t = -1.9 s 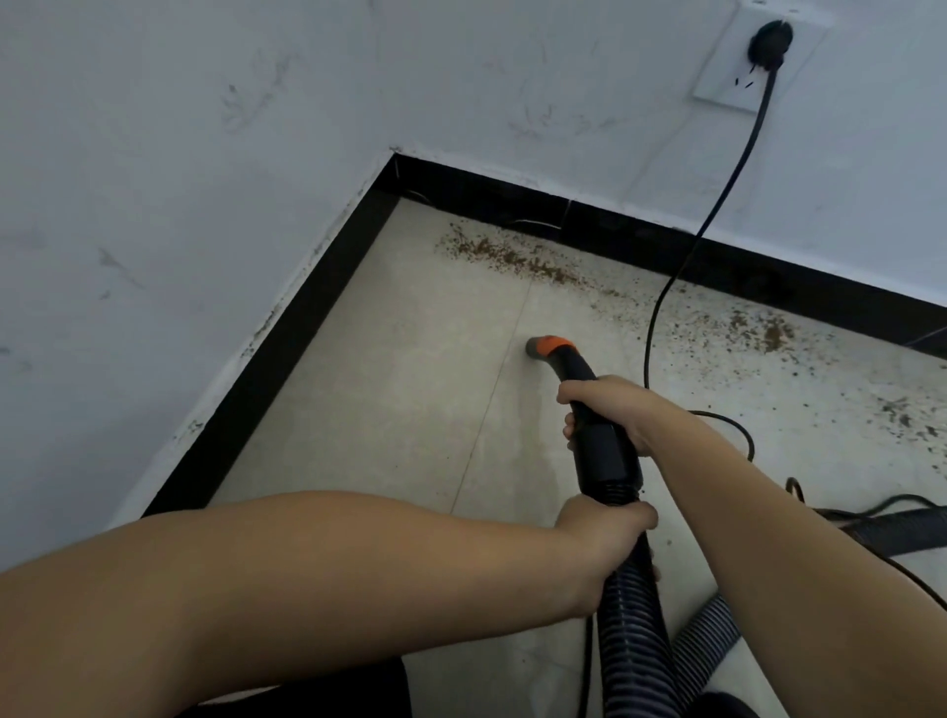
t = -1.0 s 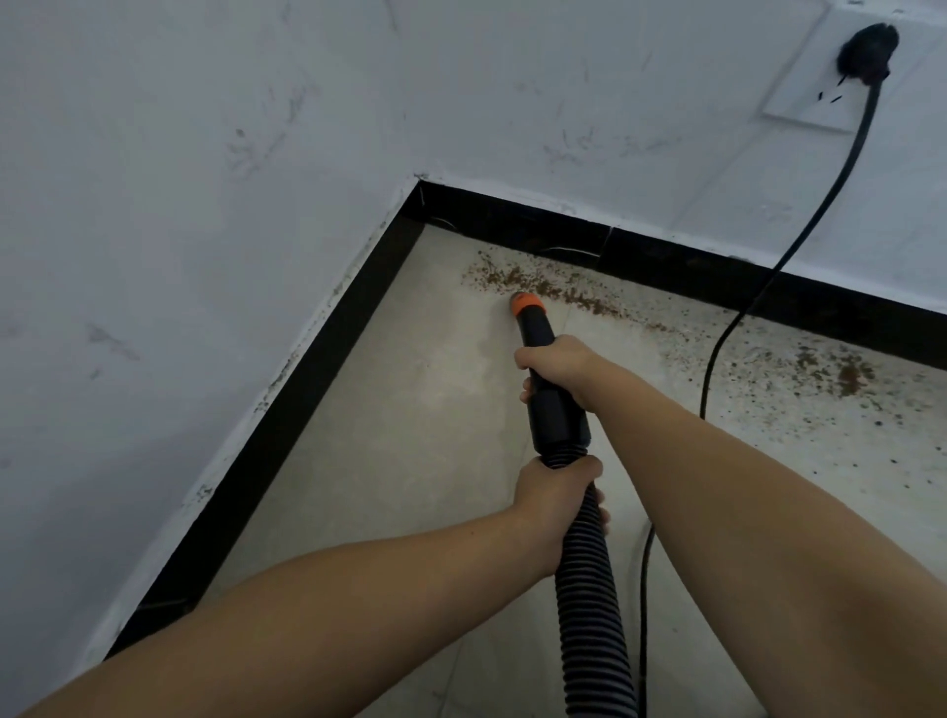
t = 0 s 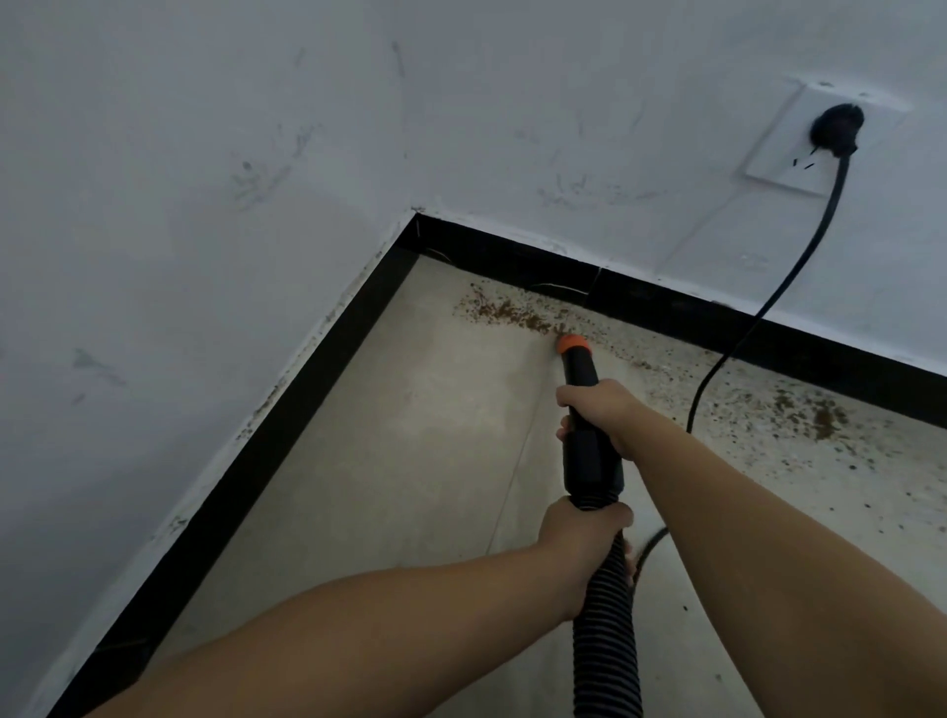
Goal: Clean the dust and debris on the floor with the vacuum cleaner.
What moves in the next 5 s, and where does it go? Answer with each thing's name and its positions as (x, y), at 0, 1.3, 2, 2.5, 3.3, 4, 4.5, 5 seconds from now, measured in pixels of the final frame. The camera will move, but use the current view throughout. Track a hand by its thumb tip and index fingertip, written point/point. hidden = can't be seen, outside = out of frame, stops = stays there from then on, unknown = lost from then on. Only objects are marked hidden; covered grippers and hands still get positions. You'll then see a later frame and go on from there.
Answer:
black ribbed vacuum hose with orange-trimmed nozzle: (592, 465) (670, 474) (548, 407) (546, 404) (597, 422) (553, 401) (523, 385) (610, 496)
left hand: (632, 522)/(622, 523) (712, 539)/(699, 536) (585, 449)/(577, 452) (585, 448)/(575, 450) (632, 469)/(621, 466) (589, 443)/(580, 441) (562, 421)/(552, 423) (647, 560)/(638, 556)
right hand: (556, 404)/(566, 401) (632, 413)/(641, 411) (510, 356)/(518, 354) (511, 354)/(522, 351) (564, 367)/(574, 363) (516, 351)/(525, 345) (485, 339)/(496, 333) (574, 425)/(583, 423)

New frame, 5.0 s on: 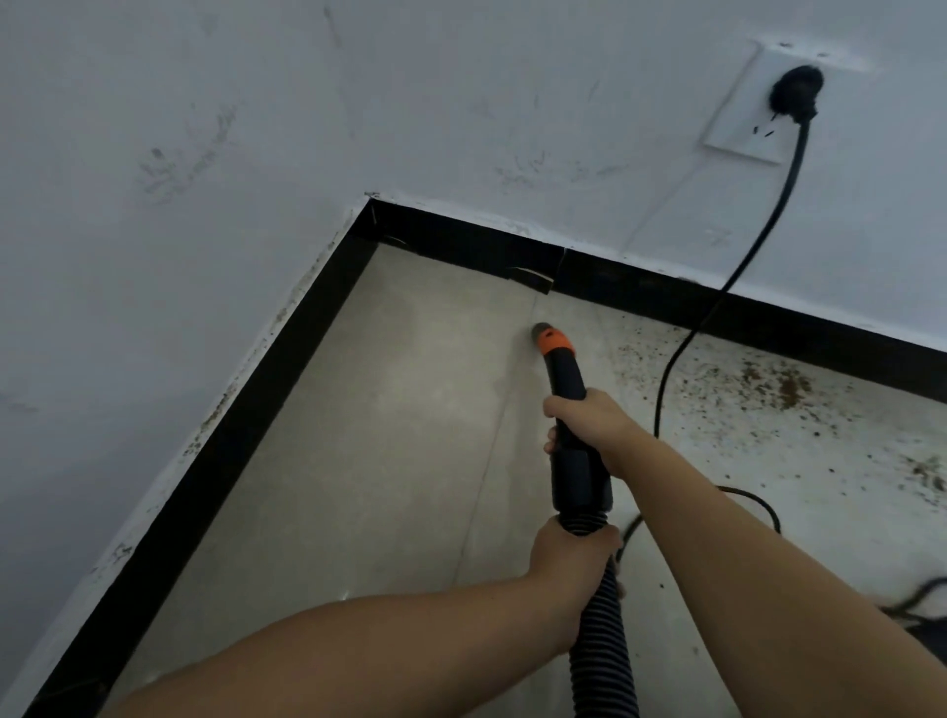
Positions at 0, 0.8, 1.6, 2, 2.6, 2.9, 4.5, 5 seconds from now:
black ribbed vacuum hose with orange-trimmed nozzle: (580, 483) (661, 562) (842, 683) outside outside outside (810, 684) (861, 648)
black power cord: (747, 496) (747, 496) (747, 496) (747, 496) (740, 549) (640, 506) (595, 509) (595, 509)
left hand: (619, 545)/(610, 541) (720, 651)/(708, 647) unknown
right hand: (542, 414)/(551, 411) (607, 478)/(613, 474) (749, 554)/(760, 561) (941, 570)/outside (882, 595)/(885, 597) (870, 605)/(878, 606) (755, 582)/(762, 581) (815, 563)/(821, 560)

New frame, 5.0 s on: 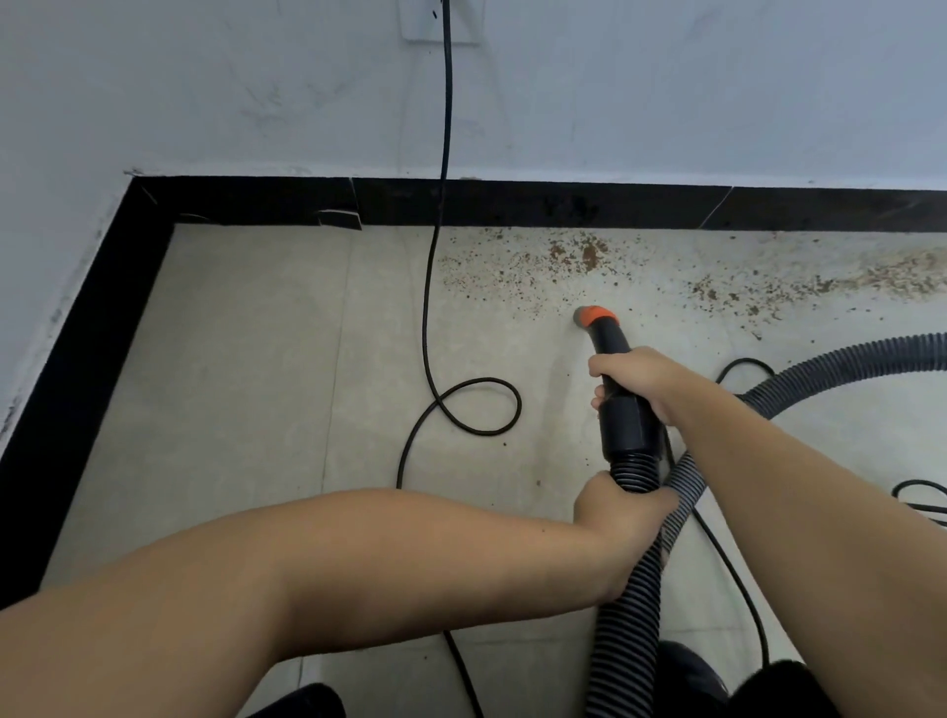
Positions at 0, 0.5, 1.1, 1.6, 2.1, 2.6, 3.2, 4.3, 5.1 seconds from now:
black ribbed vacuum hose with orange-trimmed nozzle: (630, 426) (602, 383) (551, 390) (619, 397) (589, 376) (514, 369) (611, 370) (577, 345) (584, 342)
right hand: (588, 376)/(597, 373) (542, 354)/(551, 351) (500, 348)/(511, 346) (575, 349)/(586, 347) (551, 332)/(561, 328) (469, 326)/(476, 321) (569, 328)/(578, 325) (535, 306)/(544, 300) (547, 301)/(554, 297)

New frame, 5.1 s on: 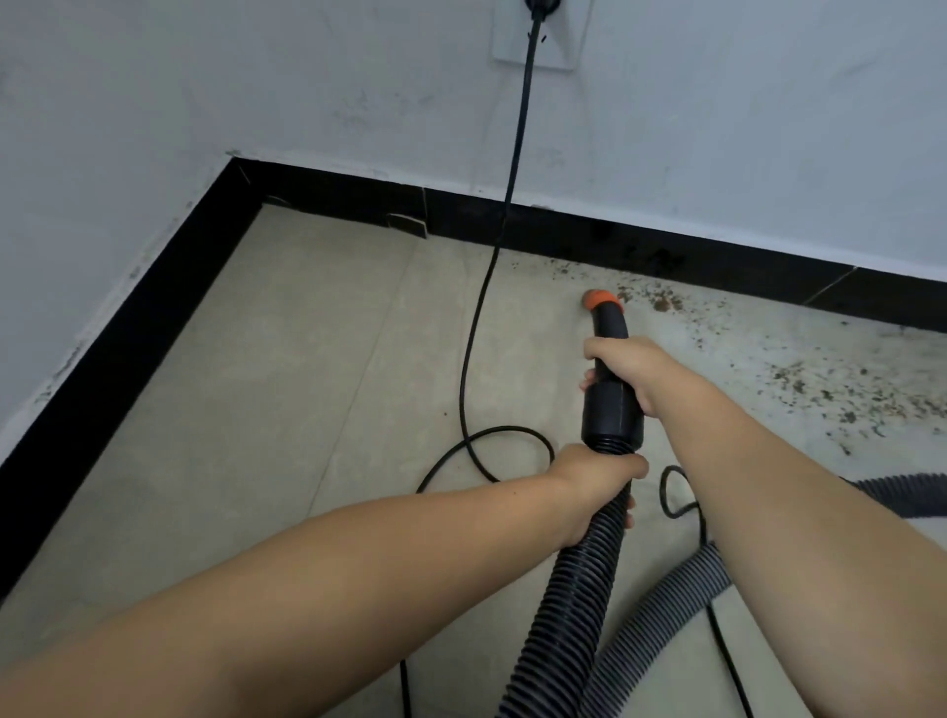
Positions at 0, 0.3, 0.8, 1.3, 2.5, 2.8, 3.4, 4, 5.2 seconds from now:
black ribbed vacuum hose with orange-trimmed nozzle: (613, 416) (687, 436) (608, 399) (514, 370) (643, 391) (587, 379) (513, 367) (669, 497) (835, 683)
left hand: (645, 476)/(630, 479) (715, 499)/(701, 499) (642, 453)/(630, 456) (547, 414)/(541, 421) (666, 439)/(655, 438) (612, 424)/(604, 425) (547, 407)/(541, 414) (703, 585)/(683, 589) outside
right hand: (584, 358)/(593, 356) (663, 373)/(670, 376) (579, 344)/(589, 342) (481, 318)/(492, 316) (618, 332)/(625, 332) (558, 322)/(568, 321) (476, 316)/(485, 313) (646, 424)/(655, 425) (825, 578)/(829, 588)

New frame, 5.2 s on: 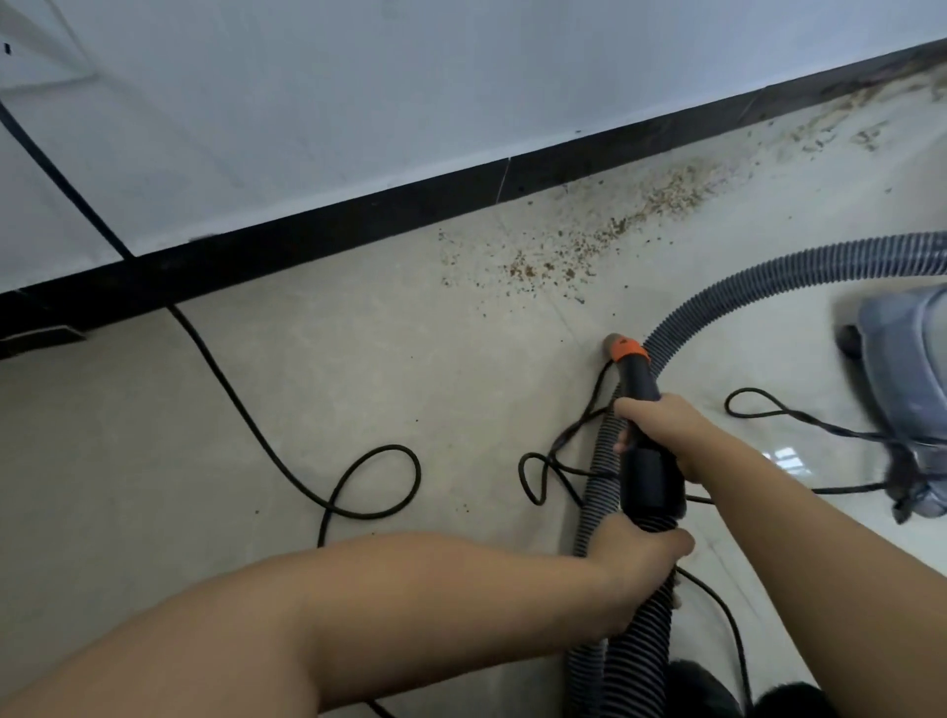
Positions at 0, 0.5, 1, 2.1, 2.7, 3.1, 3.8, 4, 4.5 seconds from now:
black ribbed vacuum hose with orange-trimmed nozzle: (653, 486) (653, 450) (639, 393) (617, 397) (630, 356) (567, 380) (640, 342) (668, 344) (701, 337)
right hand: (614, 416)/(620, 420) (588, 392)/(595, 393) (595, 348)/(602, 347) (557, 353)/(563, 349) (582, 314)/(589, 313) (505, 337)/(510, 331) (593, 303)/(601, 304) (621, 305)/(629, 305) (660, 296)/(668, 299)

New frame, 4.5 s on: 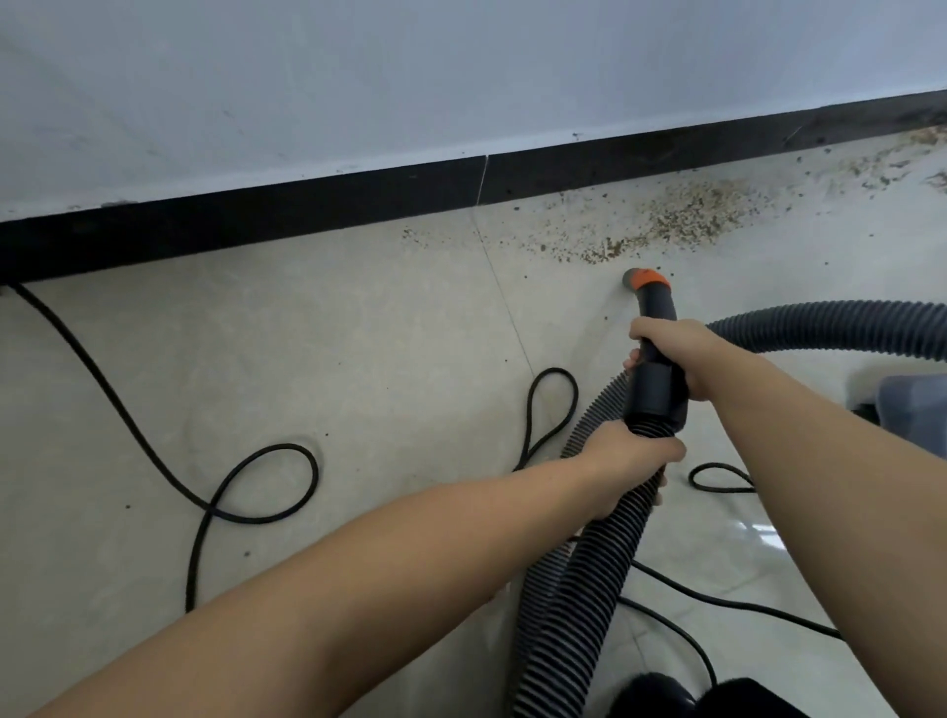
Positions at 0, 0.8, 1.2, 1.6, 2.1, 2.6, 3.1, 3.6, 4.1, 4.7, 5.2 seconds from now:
black ribbed vacuum hose with orange-trimmed nozzle: (657, 395) (649, 370) (742, 371) (720, 361) (665, 370) (663, 351) (655, 345) (608, 348) (633, 319) (562, 348) (532, 342)
left hand: (678, 457)/(663, 457) (690, 438)/(665, 443) (776, 436)/(747, 435) (757, 420)/(740, 418) (721, 422)/(704, 426) (709, 403)/(690, 406) (696, 396)/(681, 396) (658, 397)/(649, 404) (674, 366)/(666, 373) (624, 410)/(611, 417) (592, 400)/(584, 408)
right hand: (625, 338)/(634, 342) (609, 327)/(609, 331) (694, 322)/(703, 330) (675, 312)/(679, 317) (599, 327)/(605, 328) (614, 305)/(616, 308) (611, 299)/(618, 296) (553, 307)/(558, 302) (586, 280)/(592, 276) (504, 307)/(510, 303) (476, 299)/(480, 293)

